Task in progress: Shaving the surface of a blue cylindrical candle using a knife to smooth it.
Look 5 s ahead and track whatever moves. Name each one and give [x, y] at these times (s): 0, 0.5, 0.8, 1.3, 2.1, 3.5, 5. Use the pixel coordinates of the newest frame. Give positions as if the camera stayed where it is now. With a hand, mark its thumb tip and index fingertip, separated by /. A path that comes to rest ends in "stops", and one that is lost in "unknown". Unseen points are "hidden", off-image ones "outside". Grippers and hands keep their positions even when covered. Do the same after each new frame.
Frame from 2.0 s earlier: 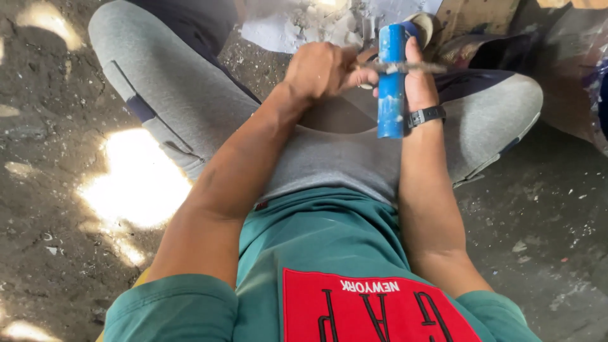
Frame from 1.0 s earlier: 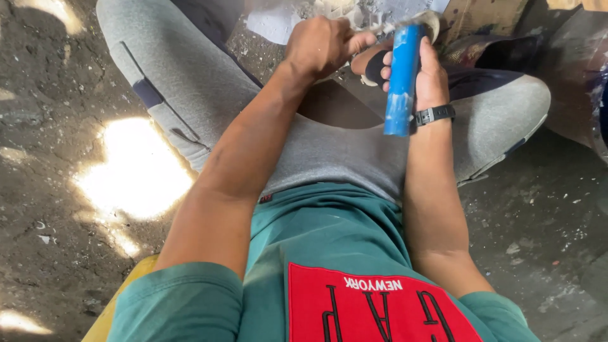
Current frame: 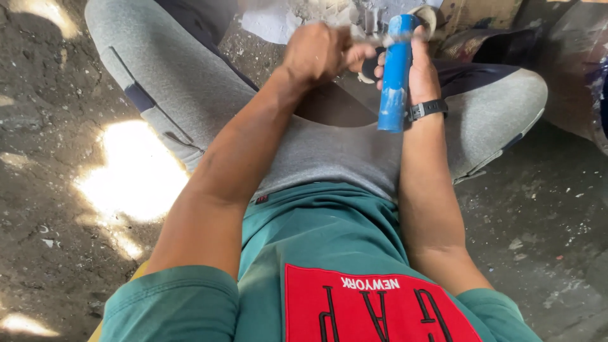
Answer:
knife with wooden handle: [382, 39] [382, 38] [395, 71] [387, 47] [363, 24] [373, 27] [386, 51]
left hand: [372, 51]/[336, 50] [374, 62]/[341, 54] [377, 79]/[354, 56] [374, 74]/[347, 52] [359, 39]/[321, 50] [367, 46]/[329, 48] [369, 61]/[337, 56]
right hand: [423, 28]/[383, 52] [416, 29]/[383, 56] [422, 30]/[387, 51] [418, 34]/[383, 52] [416, 34]/[382, 53] [414, 36]/[381, 36] [412, 38]/[382, 51]

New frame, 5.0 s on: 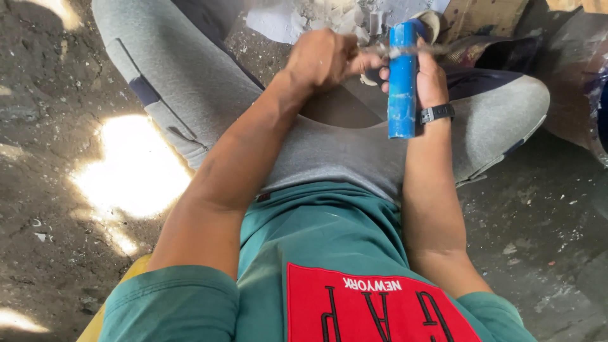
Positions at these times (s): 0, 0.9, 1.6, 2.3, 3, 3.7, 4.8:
blue cylindrical candle: [402, 81] [408, 80] [411, 75] [387, 48] [403, 78] [407, 83] [406, 85]
knife with wooden handle: [392, 51] [384, 22] [369, 15] outside [401, 49] [377, 29] [406, 84]
left hand: [375, 60]/[343, 55] [368, 54]/[362, 34] [365, 31]/[333, 48] outside/[347, 21] [374, 62]/[371, 55] [372, 42]/[337, 51] [385, 90]/[357, 81]
right hand: [420, 38]/[389, 51] [424, 36]/[388, 58] [440, 32]/[398, 27] [437, 55]/[401, 34] [416, 48]/[383, 62] [425, 50]/[392, 62] [424, 44]/[391, 59]

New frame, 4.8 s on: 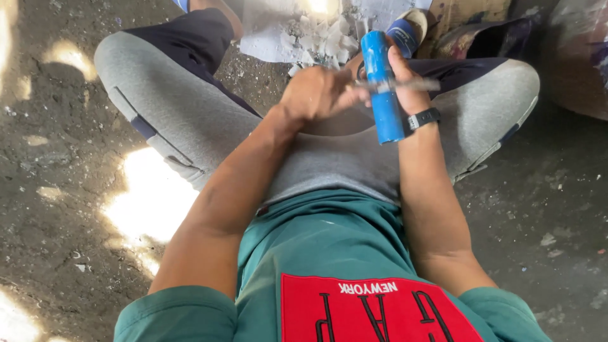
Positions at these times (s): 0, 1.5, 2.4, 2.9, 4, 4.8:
blue cylindrical candle: [383, 87] [383, 88] [383, 90] [380, 90] [385, 91] [397, 88]
knife with wooden handle: [382, 86] [381, 79] [355, 40] [375, 81] [376, 88] [371, 66]
left hand: [360, 95]/[337, 90] [362, 89]/[339, 83] [349, 60]/[319, 65] [360, 88]/[334, 82] [361, 95]/[339, 79] [359, 74]/[330, 73]
right hand: [392, 47]/[365, 66] [391, 48]/[364, 66] [388, 47]/[363, 66] [387, 49]/[363, 66] [395, 48]/[366, 62] [402, 44]/[373, 49]

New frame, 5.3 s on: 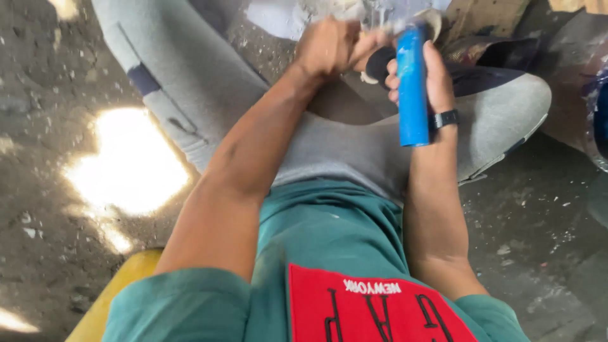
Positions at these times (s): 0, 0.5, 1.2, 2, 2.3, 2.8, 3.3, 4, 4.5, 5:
knife with wooden handle: [396, 27] [405, 61] [409, 68] [411, 94] [408, 59] [414, 94] [405, 54] [412, 81] [414, 98] [407, 75]
left hand: [382, 45]/[361, 40] [392, 72]/[367, 61] [393, 81]/[365, 66] [394, 97]/[368, 79] [391, 68]/[360, 61] [397, 95]/[376, 69] [389, 69]/[370, 52] [398, 88]/[369, 68] [400, 97]/[368, 82] [394, 83]/[372, 64]
right hand: [428, 40]/[390, 49] [429, 43]/[396, 55] [428, 40]/[392, 50] [426, 44]/[391, 62] [430, 41]/[397, 54] [431, 40]/[398, 56] [426, 43]/[394, 64] [431, 43]/[400, 63] [433, 39]/[397, 59] [427, 41]/[394, 61]

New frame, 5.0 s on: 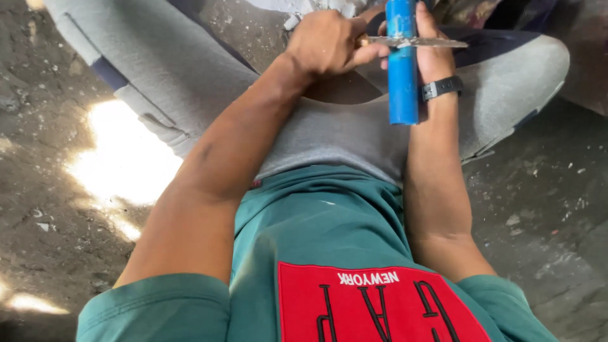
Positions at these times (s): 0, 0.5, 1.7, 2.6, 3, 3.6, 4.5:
knife with wooden handle: [401, 42] [407, 71] [388, 5] [402, 20] [405, 29] [401, 31] hidden
left hand: [387, 53]/[362, 32] [390, 74]/[359, 52] [363, 33]/[378, 12] [384, 39]/[349, 33] [384, 43]/[360, 26] [376, 47]/[364, 28] [369, 24]/[353, 21]

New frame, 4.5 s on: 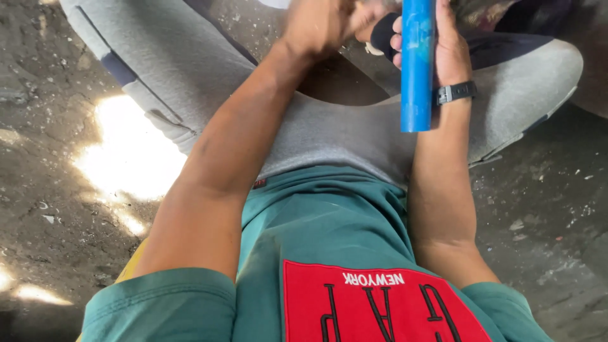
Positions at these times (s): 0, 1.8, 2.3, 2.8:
left hand: [376, 24]/[360, 20] [387, 27]/[350, 30] [393, 60]/[383, 19] unknown
right hand: [443, 0]/[396, 25] outside/[398, 18] outside/[398, 13] outside/[412, 1]

